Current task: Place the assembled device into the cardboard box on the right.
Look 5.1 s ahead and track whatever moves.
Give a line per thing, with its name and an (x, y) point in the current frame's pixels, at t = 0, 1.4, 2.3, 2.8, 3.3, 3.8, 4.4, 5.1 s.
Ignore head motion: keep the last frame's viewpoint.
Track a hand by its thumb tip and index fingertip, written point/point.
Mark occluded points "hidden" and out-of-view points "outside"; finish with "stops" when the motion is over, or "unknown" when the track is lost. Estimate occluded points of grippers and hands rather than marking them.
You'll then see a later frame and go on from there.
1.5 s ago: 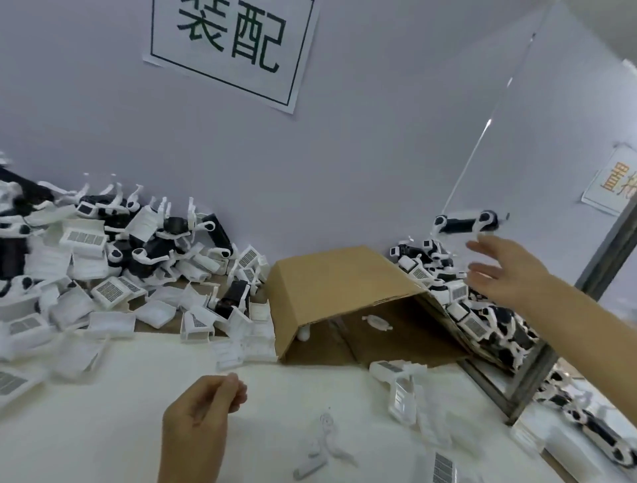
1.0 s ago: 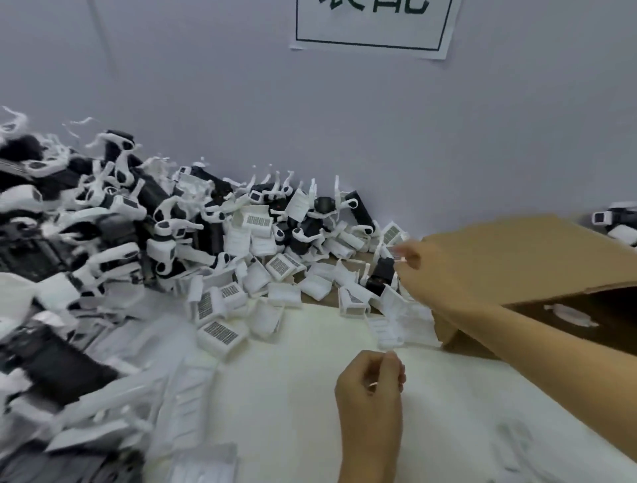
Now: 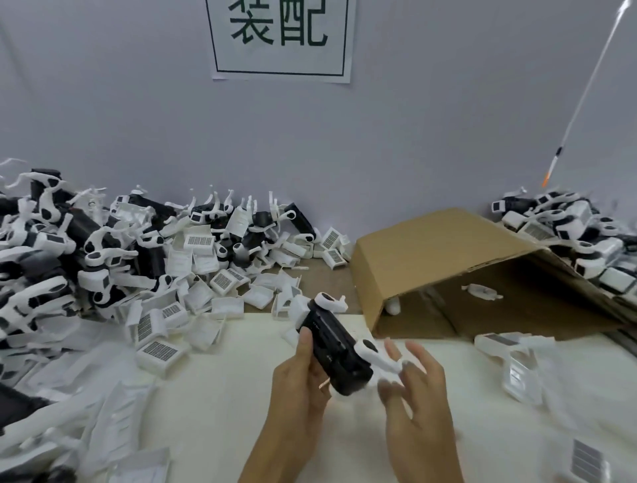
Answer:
black robot dog body with white legs: (335, 346) (365, 356) (303, 339) (313, 358) (320, 353) (338, 358) (332, 356) (292, 342)
white grille cover: hidden hidden (365, 360) (367, 358) hidden hidden hidden (357, 386)
left hand: (314, 328)/(343, 328) (341, 379)/(341, 334) (290, 331)/(281, 332) (303, 342)/(318, 332) (302, 339)/(334, 329) (319, 345)/(341, 327) (316, 344)/(351, 336) (317, 340)/(281, 317)
right hand: (376, 372)/(375, 338) (331, 404)/(380, 324) (375, 368)/(375, 328) (384, 348)/(377, 340) (357, 385)/(335, 350) (340, 393)/(345, 347) (336, 416)/(337, 348) (358, 401)/(345, 360)

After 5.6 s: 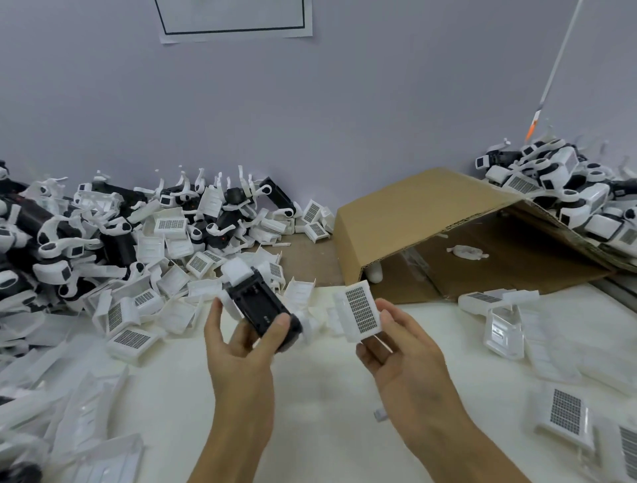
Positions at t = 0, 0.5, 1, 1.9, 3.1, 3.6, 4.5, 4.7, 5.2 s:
black robot dog body with white legs: (259, 304) (332, 325) (322, 320) (332, 328) (336, 334) (341, 330) (345, 337) (343, 335) (357, 324)
white grille cover: (358, 311) (359, 336) (346, 326) (360, 334) (337, 335) (339, 335) (347, 340) (345, 338) (356, 321)
left hand: (288, 324)/(229, 287) (348, 349)/(298, 279) (334, 339)/(289, 277) (328, 332)/(310, 283) (331, 334)/(313, 284) (336, 339)/(314, 284) (356, 346)/(320, 290) (349, 344)/(318, 286) (292, 317)/(309, 287)
right hand: (377, 313)/(369, 302) (373, 340)/(354, 309) (341, 324)/(347, 301) (338, 352)/(363, 284) (356, 322)/(324, 330) (357, 321)/(330, 313) (360, 317)/(339, 321) (355, 323)/(334, 317) (356, 332)/(385, 343)

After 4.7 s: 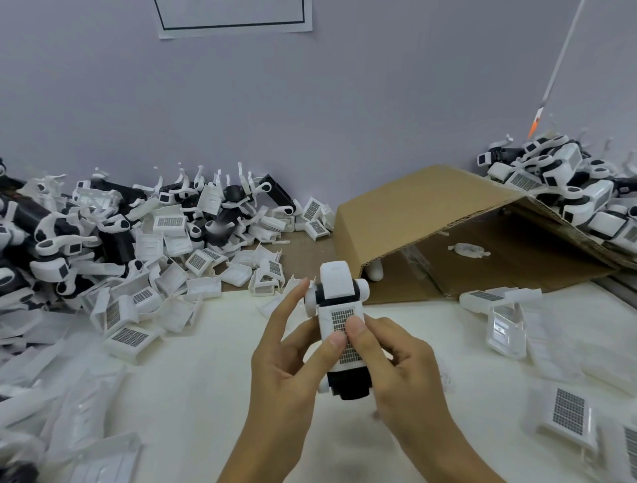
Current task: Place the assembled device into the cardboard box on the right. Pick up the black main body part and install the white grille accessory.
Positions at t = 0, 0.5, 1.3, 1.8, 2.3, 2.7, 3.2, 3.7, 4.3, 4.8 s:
black robot dog body with white legs: (342, 333) (357, 322) hidden hidden hidden hidden hidden hidden hidden hidden
white grille cover: (344, 336) (357, 319) hidden hidden hidden hidden hidden hidden hidden hidden
black robot dog body with white legs: hidden hidden hidden hidden outside (146, 247) (323, 333) (275, 303) (278, 308) (318, 327)
left hand: (348, 342)/(317, 283) (290, 315)/(308, 285) (294, 319)/(317, 329) (218, 323)/(223, 315) (23, 270)/outside (184, 260)/(133, 228) (295, 319)/(313, 346) (266, 302)/(284, 299) (290, 307)/(288, 297) (312, 344)/(308, 301)
right hand: (354, 321)/(333, 314) (356, 330)/(385, 341) (408, 253)/(403, 269) (301, 339)/(291, 352) (297, 339)/(290, 350) (297, 337)/(289, 349) (341, 300)/(331, 301) (262, 358)/(300, 306) (282, 357)/(305, 298) (287, 346)/(319, 304)

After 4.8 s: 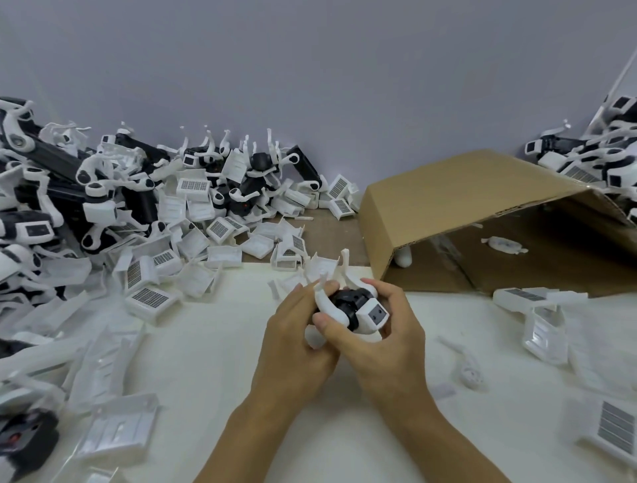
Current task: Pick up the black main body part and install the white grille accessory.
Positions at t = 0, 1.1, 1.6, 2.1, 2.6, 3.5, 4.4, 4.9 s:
black robot dog body with white legs: (348, 309) (297, 285) (299, 284) (298, 284) (239, 275) (315, 292) (333, 299) (337, 301)
white grille cover: hidden hidden hidden hidden (342, 333) (334, 310) (335, 301) (338, 303)
left hand: (339, 325)/(338, 281) (290, 287)/(322, 281) (294, 288)/(323, 285) (291, 288)/(320, 285) (243, 266)/(246, 259) (323, 302)/(311, 247) (331, 290)/(287, 237) (336, 291)/(314, 257)
right hand: (316, 324)/(352, 285) (298, 340)/(302, 321) (297, 336)/(302, 310) (295, 337)/(301, 319) (322, 328)/(318, 322) (333, 302)/(333, 275) (347, 293)/(330, 287) (347, 293)/(330, 302)

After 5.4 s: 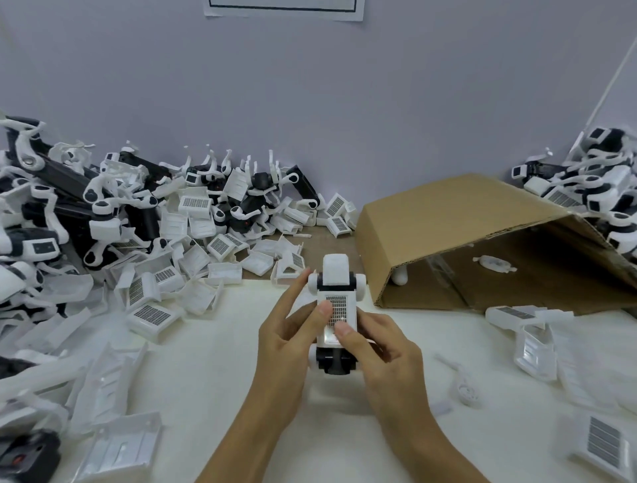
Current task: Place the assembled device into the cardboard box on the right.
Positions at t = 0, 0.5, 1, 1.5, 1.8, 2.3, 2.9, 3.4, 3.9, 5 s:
black robot dog body with white legs: (336, 317) (608, 186) hidden hidden hidden hidden hidden hidden hidden hidden
white grille cover: (336, 317) (593, 207) hidden hidden hidden hidden hidden hidden hidden hidden
black robot dog body with white legs: hidden hidden hidden (251, 213) (223, 249) (308, 304) (317, 302) (319, 331) (358, 337) (296, 314)
left hand: (335, 306)/(319, 271) (323, 310)/(338, 314) (288, 300)/(300, 307) (262, 300)/(277, 310) (228, 280)/(291, 298) (329, 317)/(336, 301) (338, 297)/(342, 308) (322, 357)/(319, 322) (349, 383)/(334, 328) (282, 295)/(323, 307)
right hand: (338, 328)/(334, 307) (597, 223)/(631, 241) (386, 234)/(390, 240) (241, 229)/(247, 228) (254, 217)/(246, 222) (352, 337)/(341, 317) (328, 342)/(331, 317) (315, 377)/(342, 285) (353, 314)/(360, 317) (304, 375)/(303, 358)

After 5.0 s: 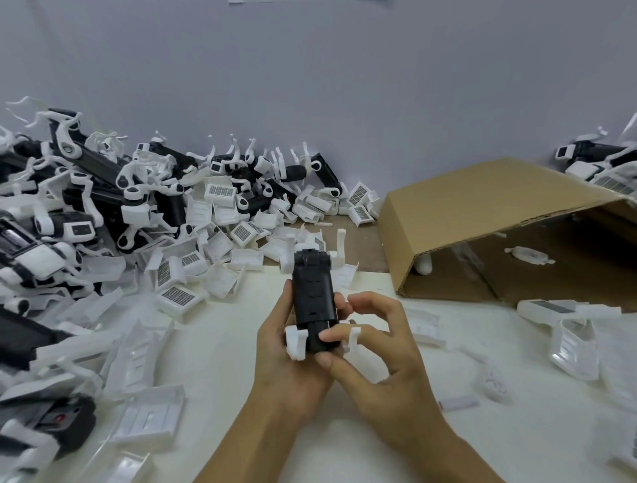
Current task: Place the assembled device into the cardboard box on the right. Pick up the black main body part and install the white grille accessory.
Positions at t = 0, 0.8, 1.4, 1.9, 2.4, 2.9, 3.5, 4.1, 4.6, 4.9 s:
black robot dog body with white legs: (315, 297) (316, 299) (295, 273) (303, 289) (358, 308) (358, 309) (354, 308) (368, 318) (379, 307) (552, 222)
white grille cover: (425, 327) (425, 327) (402, 323) (378, 319) (376, 325) (378, 309) (356, 306) (367, 319) (383, 316) (572, 250)
left hand: (301, 278)/(342, 292) (302, 278)/(342, 290) (290, 277)/(313, 269) (315, 288)/(295, 280) (353, 305)/(358, 285) (358, 307)/(371, 278) (343, 294)/(361, 288) (366, 298)/(373, 295) (363, 300)/(384, 313) (359, 306)/(387, 332)
right hand: (321, 357)/(320, 340) (318, 357)/(315, 344) (381, 316)/(379, 281) (387, 306)/(389, 288) (390, 305)/(371, 299) (378, 313)/(386, 272) (368, 301)/(352, 288) (384, 304)/(361, 318) (376, 335)/(397, 301) (574, 262)/(594, 269)

